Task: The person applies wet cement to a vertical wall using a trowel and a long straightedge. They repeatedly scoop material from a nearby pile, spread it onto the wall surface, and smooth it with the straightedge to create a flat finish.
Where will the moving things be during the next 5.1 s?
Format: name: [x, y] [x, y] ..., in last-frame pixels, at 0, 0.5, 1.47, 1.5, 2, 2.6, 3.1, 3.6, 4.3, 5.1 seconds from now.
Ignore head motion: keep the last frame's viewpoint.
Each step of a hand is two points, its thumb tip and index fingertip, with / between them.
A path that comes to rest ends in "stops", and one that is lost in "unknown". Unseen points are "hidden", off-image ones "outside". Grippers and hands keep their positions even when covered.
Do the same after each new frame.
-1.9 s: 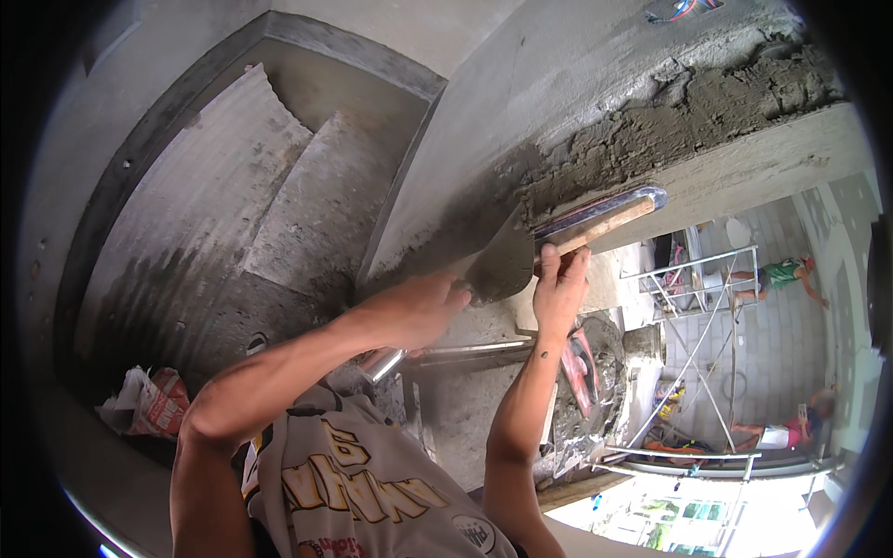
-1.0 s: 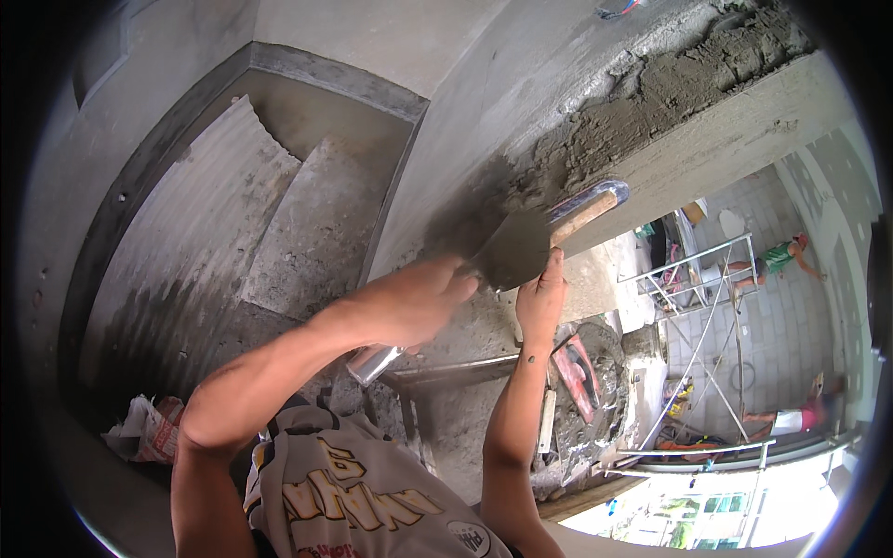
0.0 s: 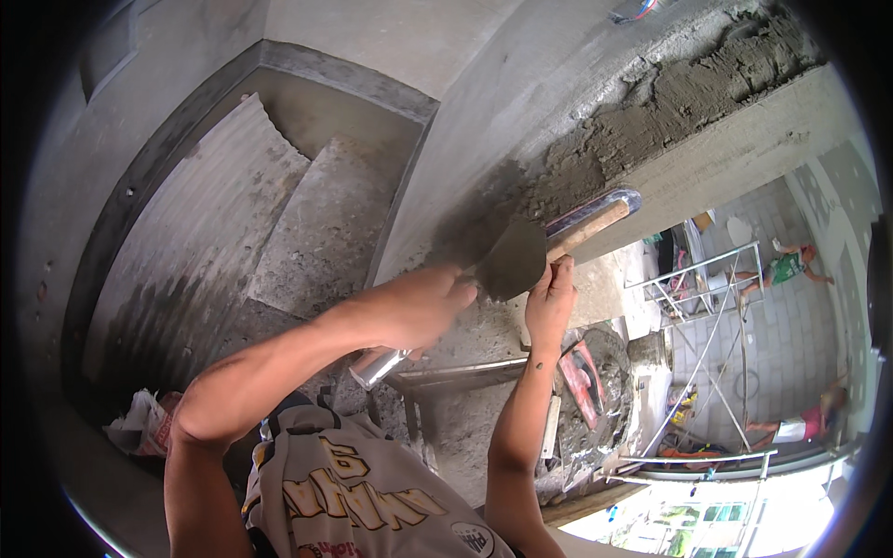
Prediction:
pointed metal trowel: [488, 273] [469, 282] [504, 261] [505, 260] [426, 285] [462, 287] [493, 264] [363, 278] [319, 293] [485, 428]
wooden-handled finishing float: [579, 227] [576, 230] [592, 222] [593, 222] [565, 239] [574, 233] [586, 234] [556, 229] [496, 301] [519, 423]
left hand: [467, 290]/[457, 296] [455, 297]/[443, 303] [491, 283]/[469, 287] [493, 282]/[471, 287] [415, 306]/[404, 303] [454, 309]/[441, 296] [460, 280]/[453, 283] [330, 286]/[329, 295] [288, 304]/[295, 309] [437, 447]/[447, 426]
right hand: [543, 260]/[541, 262] [542, 259]/[541, 264] [544, 263]/[546, 259] [543, 264]/[547, 259] [540, 261]/[543, 265] [542, 259]/[541, 266] [538, 265]/[548, 265] [524, 249]/[536, 269] [482, 313]/[487, 323] [510, 437]/[510, 440]

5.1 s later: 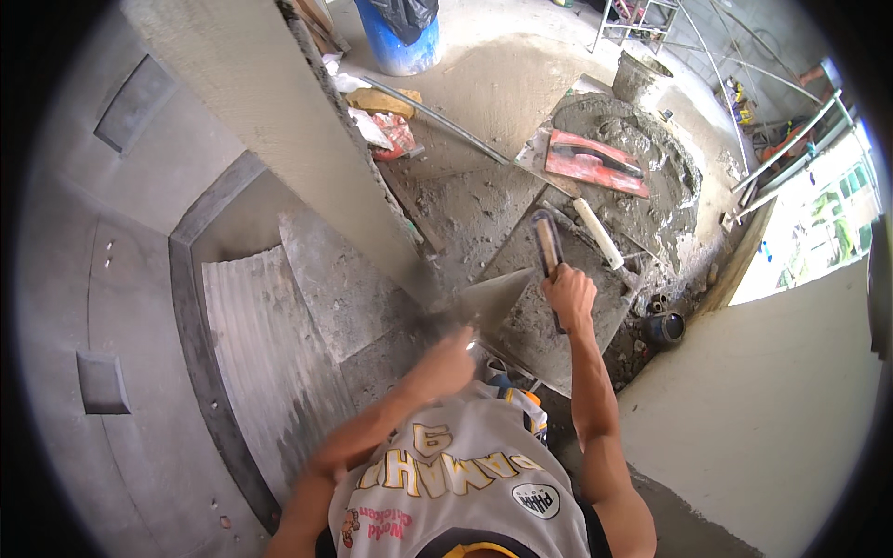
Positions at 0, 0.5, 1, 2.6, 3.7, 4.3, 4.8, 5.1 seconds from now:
pointed metal trowel: [481, 310] [531, 264] [527, 277] stops
wooden-handled finishing float: [550, 262] [588, 276] [552, 243] [388, 204] [431, 280] [304, 286] [260, 187] [273, 169]
left hand: [468, 358]/[468, 330] [530, 302]/[520, 287] [523, 302]/[517, 288] [324, 444]/[327, 440] [295, 431]/[295, 430] [314, 299]/[318, 296] [253, 205]/[261, 192] [265, 184]/[269, 178]
right hand: [553, 282]/[559, 283] [586, 286]/[595, 288] [551, 261]/[564, 262] [381, 222]/[398, 214] [425, 287]/[435, 286] [317, 303]/[315, 295] [402, 333]/[402, 328] [440, 359]/[441, 355]

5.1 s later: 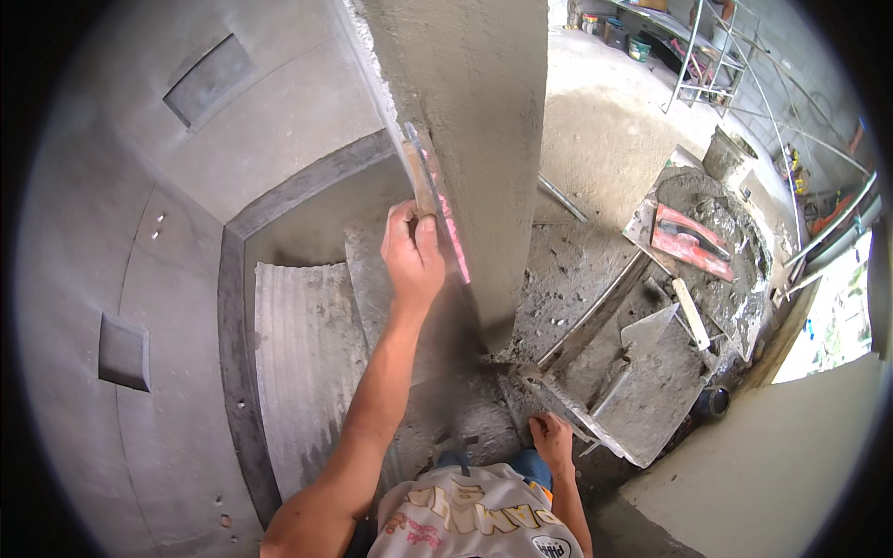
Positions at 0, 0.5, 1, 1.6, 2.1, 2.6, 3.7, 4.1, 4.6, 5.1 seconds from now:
wooden-handled finishing float: [433, 198] [421, 218] [447, 297] [453, 299] [448, 214] [433, 215] [486, 302] [505, 156] [533, 181] [528, 318]
left hand: [424, 214]/[421, 206] [415, 234]/[409, 222] [442, 296]/[437, 289] [454, 298]/[450, 292] [439, 233]/[430, 215] [430, 235]/[421, 218] [481, 339]/[465, 319] [416, 424]/[409, 410] [392, 444]/[384, 435] [510, 383]/[504, 364]
right hand: [534, 421]/[535, 417] [535, 419]/[537, 414] [539, 436]/[540, 432] [539, 438]/[541, 434] [542, 428]/[544, 422] [545, 424]/[547, 418] [486, 320]/[505, 306] [497, 191]/[524, 178] [521, 218]/[543, 209] [515, 340]/[530, 344]

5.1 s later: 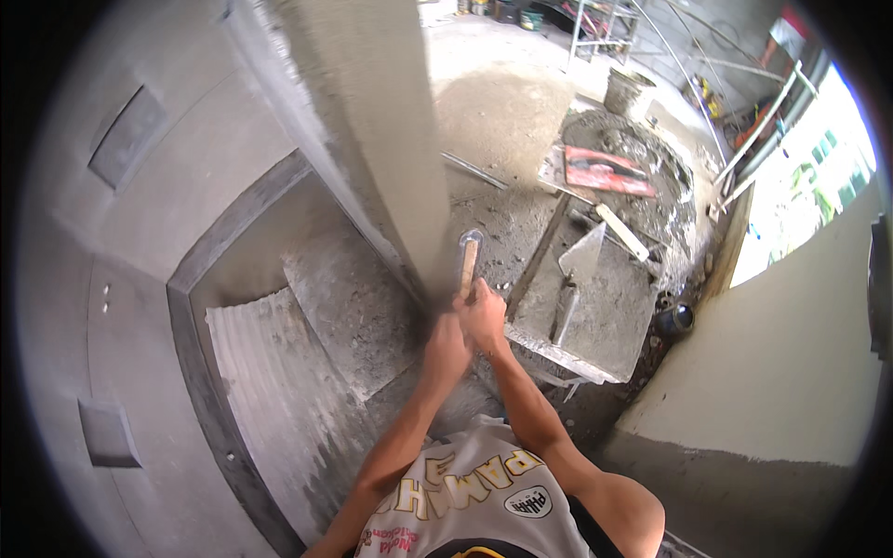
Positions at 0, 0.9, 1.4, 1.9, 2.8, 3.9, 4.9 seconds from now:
pointed metal trowel: [576, 273] [626, 250] [684, 279] [675, 235] [461, 233] [421, 202] [416, 192]
wooden-handled finishing float: [467, 269] [591, 257] [646, 212] [599, 264] [385, 226] [361, 188] [356, 188]
left hand: [469, 333]/[457, 317] [581, 256]/[591, 252] [637, 210]/[643, 214] [593, 276]/[586, 271] [383, 251]/[370, 241] [373, 218]/[352, 202] [371, 215]/[350, 199]
right hand: [461, 292]/[477, 293] [603, 291]/[613, 284] [663, 315]/[673, 304] [660, 275]/[666, 269] [480, 267]/[482, 274] [444, 229]/[449, 231] [439, 224]/[446, 223]

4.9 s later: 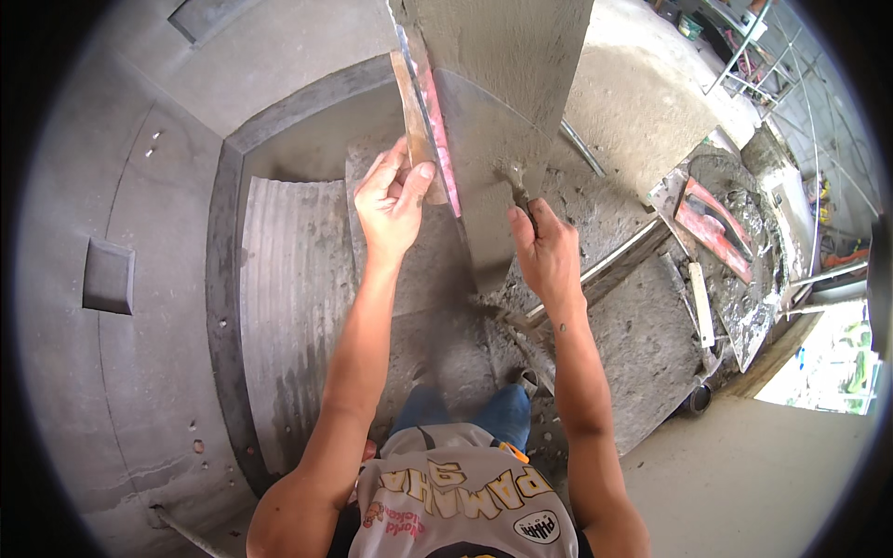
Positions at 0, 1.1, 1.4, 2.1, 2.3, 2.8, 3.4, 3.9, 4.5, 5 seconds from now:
pointed metal trowel: [502, 160] [497, 244] [499, 238] [505, 159] [506, 136] [505, 166] [496, 262] [521, 340] [536, 353] [572, 347]
wooden-handled finishing float: [424, 123] [458, 225] [454, 207] [434, 106] [429, 91] [439, 133] [447, 244] [431, 174] [435, 187] [433, 253]
left hand: [431, 166]/[411, 134] [453, 239]/[449, 225] [451, 229]/[444, 211] [432, 148]/[416, 123] [427, 133]/[412, 107] [438, 168]/[422, 144] [441, 254]/[435, 244] [427, 201]/[419, 180] [429, 201]/[421, 187] [430, 251]/[421, 243]
right hand: [516, 212]/[525, 211] [504, 269]/[510, 270] [506, 262]/[509, 256] [517, 208]/[524, 216] [521, 188]/[533, 208] [517, 213]/[529, 220] [505, 284]/[514, 291] [521, 369]/[522, 378] [530, 385]/[529, 395] [557, 386]/[560, 391]

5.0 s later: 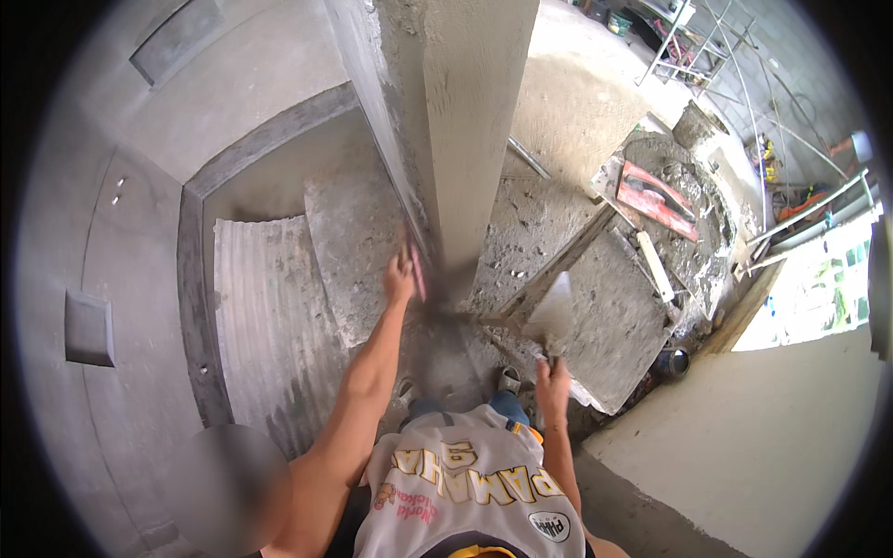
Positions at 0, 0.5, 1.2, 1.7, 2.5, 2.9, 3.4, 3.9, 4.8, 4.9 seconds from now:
pointed metal trowel: [551, 324] [613, 294] [610, 303] stops
wooden-handled finishing float: [414, 262] [450, 307] [494, 293] [483, 140] [493, 238] [477, 158] [491, 188] [500, 276] [485, 118] [486, 177]
left hand: [412, 261]/[402, 254] [456, 322]/[444, 316] [459, 341]/[457, 331] [334, 396]/[327, 387] [335, 410]/[328, 402] [328, 412]/[319, 404] [324, 425]/[316, 416] [325, 419]/[317, 411] [324, 416]/[317, 408] [328, 412]/[320, 404]
right hand: [544, 362]/[547, 367] [608, 322]/[621, 317] [490, 292]/[503, 294] [480, 141]/[508, 139] [498, 239]/[511, 239] [471, 180]/[490, 171] [482, 206]/[502, 198] [495, 276]/[505, 274] [484, 154]/[506, 145] [484, 192]/[501, 185]

